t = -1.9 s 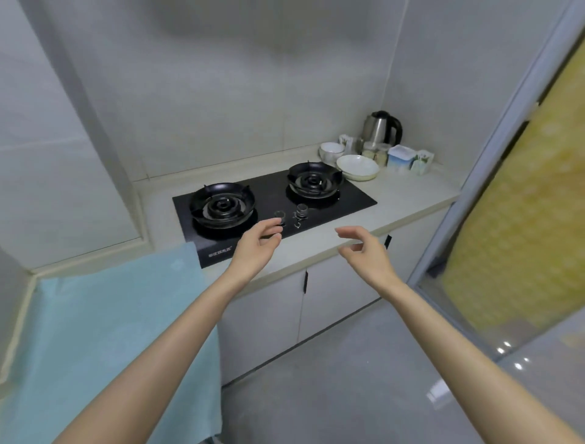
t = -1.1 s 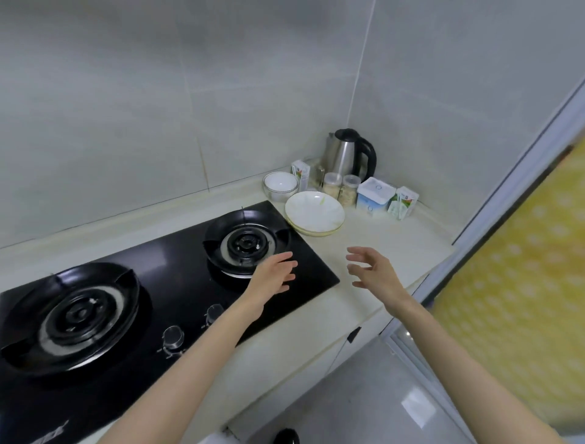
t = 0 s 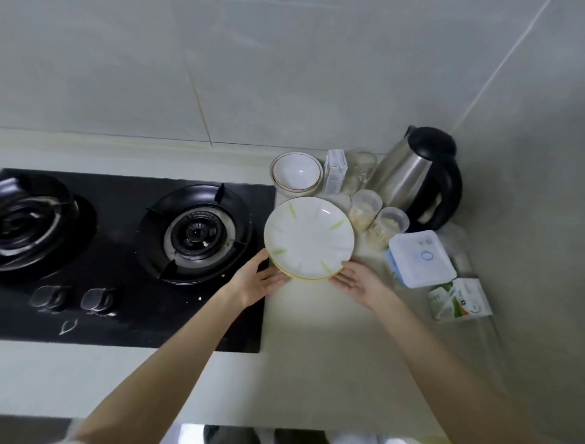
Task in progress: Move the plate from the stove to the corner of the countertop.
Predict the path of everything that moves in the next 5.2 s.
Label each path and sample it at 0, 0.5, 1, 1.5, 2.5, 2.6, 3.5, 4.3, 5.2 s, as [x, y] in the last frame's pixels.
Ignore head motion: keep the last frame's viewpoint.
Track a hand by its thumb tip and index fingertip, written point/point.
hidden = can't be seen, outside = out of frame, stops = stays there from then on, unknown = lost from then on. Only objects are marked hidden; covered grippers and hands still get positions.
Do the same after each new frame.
white plate with yellow rim: [309, 238] [310, 248] [287, 233] [80, 293] hidden hidden hidden hidden hidden
left hand: [275, 252]/[277, 253] [283, 274]/[274, 258] [256, 277]/[241, 253] [36, 383]/[9, 358] unknown
right hand: [339, 267]/[337, 261] [339, 280]/[344, 267] [330, 264]/[333, 248] [164, 297]/[166, 274] unknown

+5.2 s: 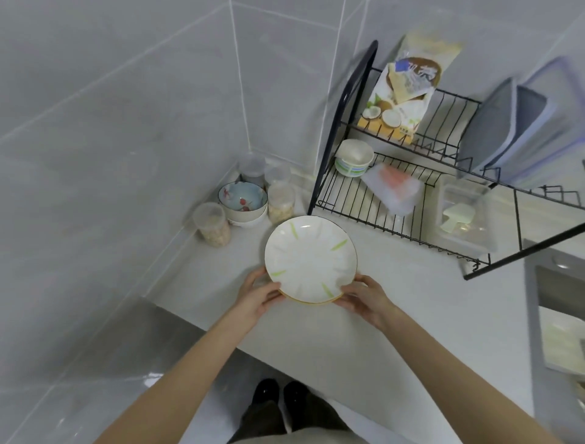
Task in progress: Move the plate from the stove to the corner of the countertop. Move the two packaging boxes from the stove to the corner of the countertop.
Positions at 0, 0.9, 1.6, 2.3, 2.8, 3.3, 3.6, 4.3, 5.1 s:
left hand: [282, 285]/[273, 268] [327, 269]/[333, 261] outside unknown
right hand: [339, 291]/[344, 279] [406, 312]/[404, 300] outside unknown

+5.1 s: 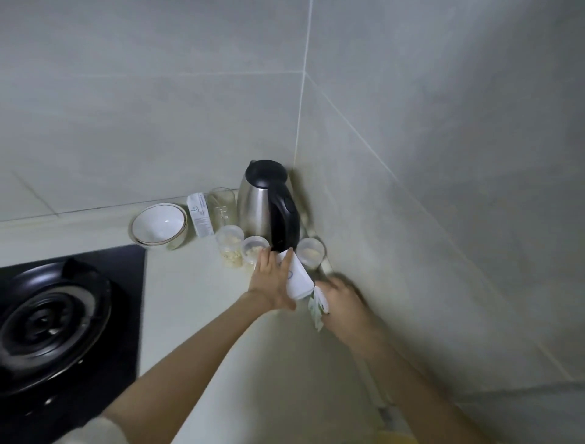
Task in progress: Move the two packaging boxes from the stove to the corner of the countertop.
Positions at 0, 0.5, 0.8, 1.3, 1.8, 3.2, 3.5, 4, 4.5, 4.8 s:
blue tub with white lid: [292, 276] [278, 309] [240, 319] [11, 435] hidden hidden hidden hidden hidden hidden
small green and white drink carton: [319, 305] [310, 308] [294, 313] [89, 390] hidden hidden hidden hidden hidden hidden
left hand: [294, 303]/[289, 244] [279, 344]/[279, 274] [248, 355]/[231, 280] outside unknown
right hand: [327, 313]/[316, 292] [316, 309]/[301, 291] [301, 309]/[287, 287] [86, 388]/[49, 360] unknown

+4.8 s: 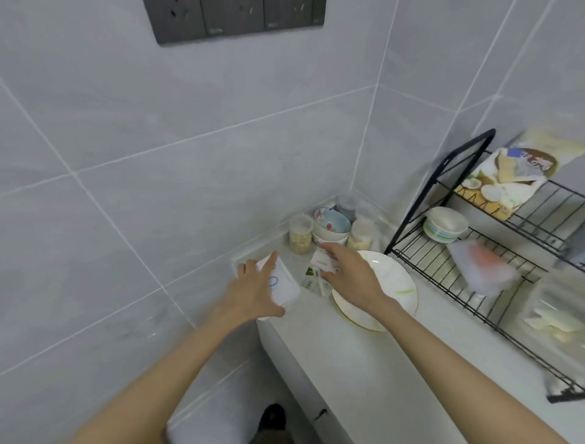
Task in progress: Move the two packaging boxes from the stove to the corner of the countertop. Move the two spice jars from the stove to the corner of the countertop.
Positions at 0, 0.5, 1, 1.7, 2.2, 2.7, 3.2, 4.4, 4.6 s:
blue tub with white lid: [276, 283] [288, 257] [288, 251] [276, 250] [276, 250] hidden hidden hidden hidden
small green and white drink carton: [320, 272] [316, 246] [318, 242] [326, 249] [326, 249] hidden hidden hidden hidden
left hand: [285, 310]/[273, 248] [289, 268]/[283, 221] [298, 251]/[281, 219] [415, 295]/[422, 274] outside unknown
right hand: [321, 271]/[320, 245] [329, 249]/[316, 232] [328, 237]/[324, 222] [460, 329]/[458, 303] outside unknown

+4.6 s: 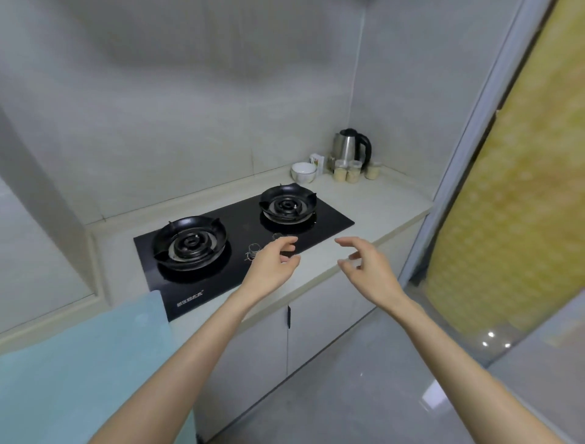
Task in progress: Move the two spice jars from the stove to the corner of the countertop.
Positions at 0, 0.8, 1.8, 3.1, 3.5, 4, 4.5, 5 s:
clear spice jar with pale yellow contents: [340, 170] [340, 170] [343, 166] [315, 195] [373, 335] outside hidden hidden
clear spice jar with beige contents: [354, 171] [354, 171] [353, 166] [320, 178] [352, 278] outside hidden hidden
left hand: [298, 255]/[297, 237] [356, 183]/[347, 174] [348, 169]/[340, 158] [324, 191]/[301, 179] [374, 317]/[351, 333] unknown
right hand: [340, 257]/[336, 236] [391, 182]/[386, 171] [357, 164]/[351, 156] [323, 182]/[306, 169] [356, 288]/[321, 274] outside unknown

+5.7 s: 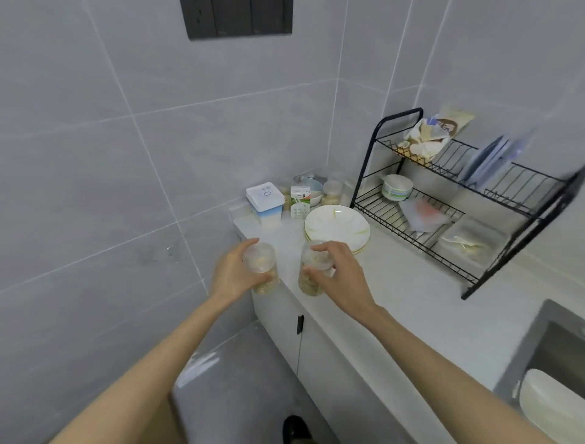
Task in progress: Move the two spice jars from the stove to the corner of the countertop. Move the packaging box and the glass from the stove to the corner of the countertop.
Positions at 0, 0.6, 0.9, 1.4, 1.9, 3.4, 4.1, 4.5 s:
clear spice jar with pale yellow contents: [261, 267] [270, 214] [273, 210] [273, 207] [269, 199] hidden hidden hidden
clear spice jar with beige contents: [314, 268] [289, 195] [288, 192] [289, 194] [290, 189] hidden hidden hidden
left hand: [276, 273]/[259, 239] [279, 225]/[268, 205] [280, 221]/[275, 204] [282, 216]/[275, 196] [302, 199]/[306, 190] unknown
right hand: [306, 270]/[313, 252] [286, 212]/[289, 200] [286, 212]/[289, 200] [294, 218]/[294, 202] [343, 212]/[340, 200] unknown

